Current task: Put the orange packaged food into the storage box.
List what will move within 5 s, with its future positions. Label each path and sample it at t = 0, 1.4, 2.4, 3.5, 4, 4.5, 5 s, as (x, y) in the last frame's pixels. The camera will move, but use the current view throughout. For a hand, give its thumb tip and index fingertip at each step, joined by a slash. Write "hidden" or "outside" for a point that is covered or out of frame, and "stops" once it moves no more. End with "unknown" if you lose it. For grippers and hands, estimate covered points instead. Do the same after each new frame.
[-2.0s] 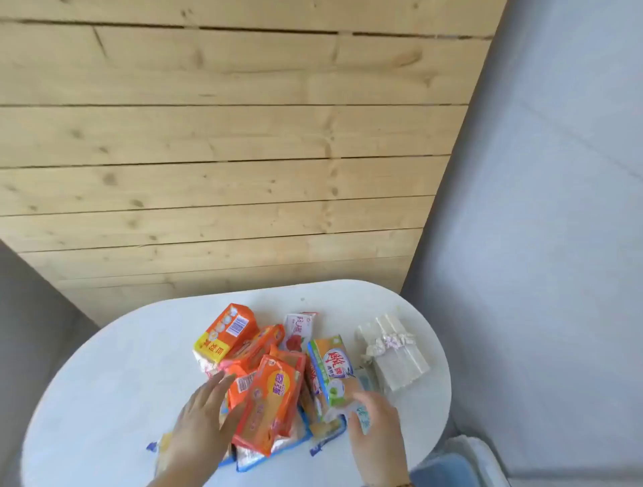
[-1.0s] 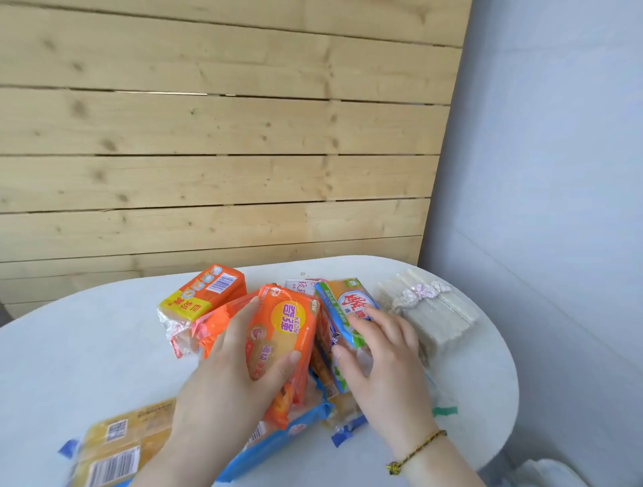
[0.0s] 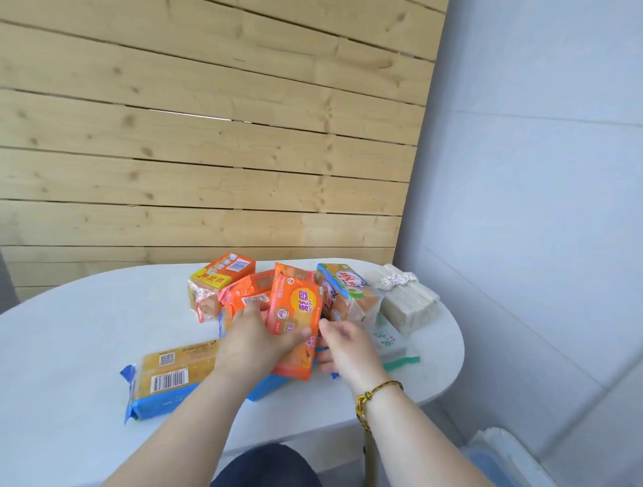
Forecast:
orange soap-style packet: (295, 321) (503, 349) outside outside stops
orange soap-style packet: hidden (397, 300) (447, 458) outside outside outside outside
left hand: (309, 324)/(268, 302) (399, 293)/(395, 268) (447, 444)/(448, 436) (448, 455)/(443, 440) (443, 460)/(442, 444) (443, 459)/(441, 444) (483, 433)/(487, 439)
right hand: (313, 318)/(308, 332) (535, 371)/(491, 341) outside outside outside outside outside

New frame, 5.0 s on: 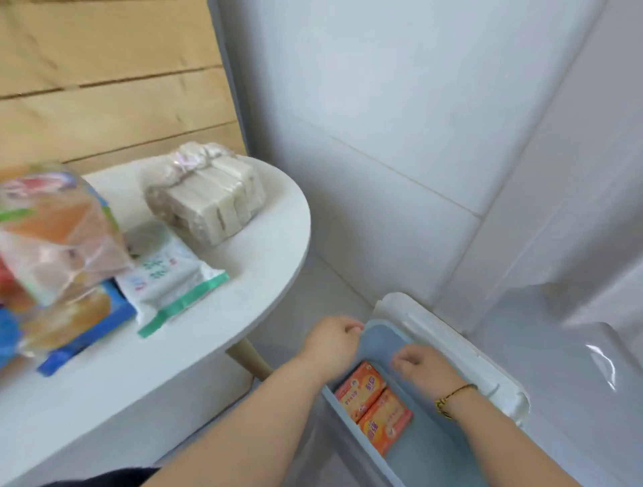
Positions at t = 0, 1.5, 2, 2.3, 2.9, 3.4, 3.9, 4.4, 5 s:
orange and pink packet: hidden outside outside hidden (394, 402) (461, 445) (413, 444) (410, 439) (408, 430)
orange packet with barcode: hidden outside outside outside (58, 223) (398, 366) (384, 366) (386, 368) (425, 414)
left hand: (355, 323)/(365, 323) outside outside outside (140, 257)/(101, 176) (373, 366)/(370, 334) (365, 369)/(362, 344) (365, 370)/(362, 344) (402, 399)/(405, 391)
right hand: (397, 359)/(397, 374) outside outside outside (417, 315)/(448, 299) (452, 443)/(458, 436) (408, 451)/(416, 460) (416, 452)/(405, 462) (422, 402)/(433, 383)

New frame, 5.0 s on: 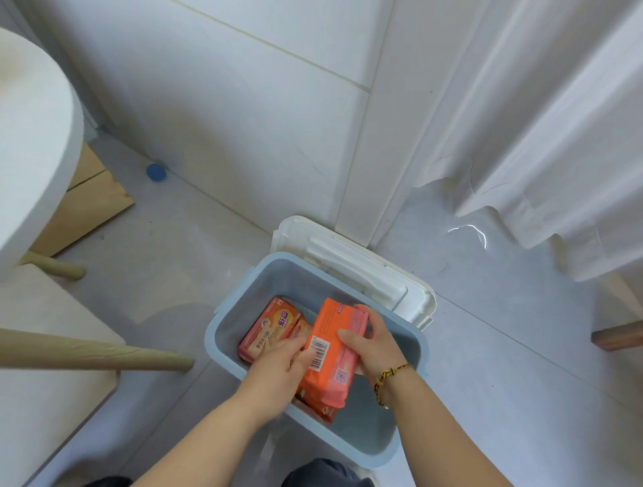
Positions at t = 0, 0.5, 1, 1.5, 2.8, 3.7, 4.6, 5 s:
orange packet with barcode: (334, 351) (363, 388) (353, 404) (352, 405) (267, 334) (267, 341) (266, 349) (266, 349)
left hand: (310, 338)/(315, 325) (296, 362)/(297, 331) (290, 358)/(297, 331) (289, 372)/(290, 379) (226, 321)/(212, 297) (225, 321)/(218, 295) (217, 310)/(233, 292) unknown
right hand: (333, 332)/(344, 307) (365, 356)/(375, 333) (355, 378)/(361, 382) (357, 367)/(358, 358) (295, 348)/(289, 347) (257, 338)/(277, 312) (284, 292)/(273, 307) unknown

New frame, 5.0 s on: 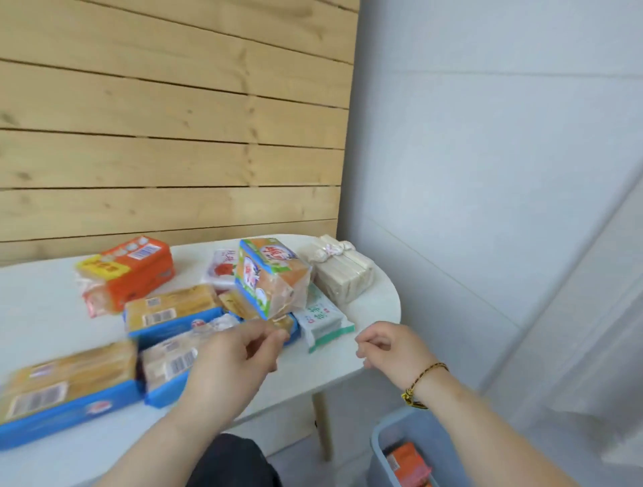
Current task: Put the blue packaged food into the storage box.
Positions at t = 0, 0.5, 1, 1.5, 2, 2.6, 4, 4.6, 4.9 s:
blue and yellow packet: (68, 392) (50, 392) (51, 387) (24, 351) (329, 349) (455, 461) outside outside outside
blue and pale beige packet: (181, 362) (165, 360) (167, 368) (162, 343) (441, 374) outside outside outside outside
left hand: (283, 326)/(284, 358) (136, 383)/(128, 313) (110, 392)/(116, 324) (70, 366)/(89, 296) (352, 358)/(338, 285) (465, 477)/(443, 440) outside/(416, 447) outside/(419, 451) (406, 486)/(417, 451)
right hand: (357, 348)/(354, 349) (196, 350)/(190, 316) (192, 396)/(190, 330) (176, 373)/(186, 317) (414, 381)/(431, 335) outside outside outside outside

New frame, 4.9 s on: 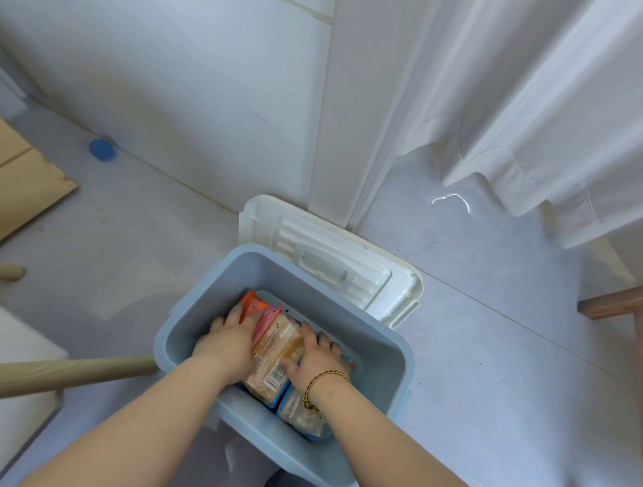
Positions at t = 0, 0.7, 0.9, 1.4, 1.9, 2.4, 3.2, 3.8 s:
blue and yellow packet: (273, 359) (277, 347) stops
blue and pale beige packet: (303, 410) (305, 425) stops
blue and yellow packet: hidden hidden hidden hidden hidden hidden (373, 359) (344, 417)
right hand: (285, 357)/(301, 319) (182, 341)/(92, 448) unknown

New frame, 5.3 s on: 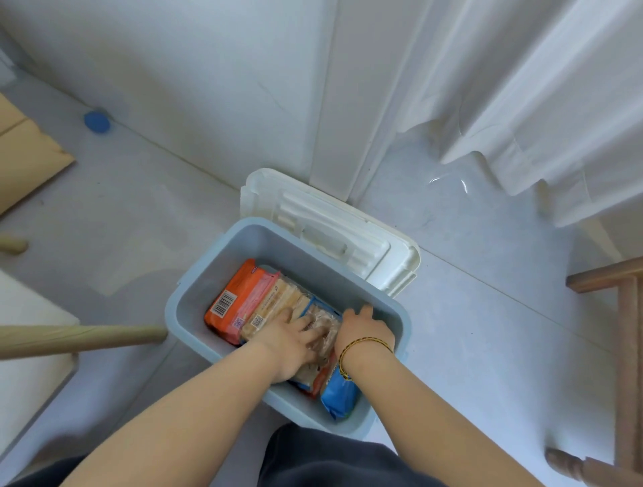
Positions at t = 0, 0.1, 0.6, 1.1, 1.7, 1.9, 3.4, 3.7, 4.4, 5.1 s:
blue and pale beige packet: (316, 341) (317, 341) (315, 346) (310, 345) (296, 353) stops
blue and yellow packet: (342, 387) (337, 386) (331, 385) (333, 385) (330, 381) (330, 384) (320, 387) (319, 389) (324, 386) (324, 387)
left hand: (300, 360)/(328, 349) (299, 361)/(327, 350) (298, 362)/(320, 352) (291, 338)/(307, 325) (257, 327)/(260, 329) (259, 331)/(258, 334) (268, 316)/(262, 301) (269, 319)/(263, 304) (269, 315)/(265, 300) (257, 333)/(259, 346)
right hand: (347, 339)/(350, 311) (343, 342)/(349, 314) (339, 351)/(343, 329) (344, 352)/(341, 360) (328, 339)/(324, 349) (323, 352)/(330, 339) (342, 341)/(348, 313) (330, 385)/(348, 323) (351, 356)/(348, 365) (289, 310)/(301, 288)

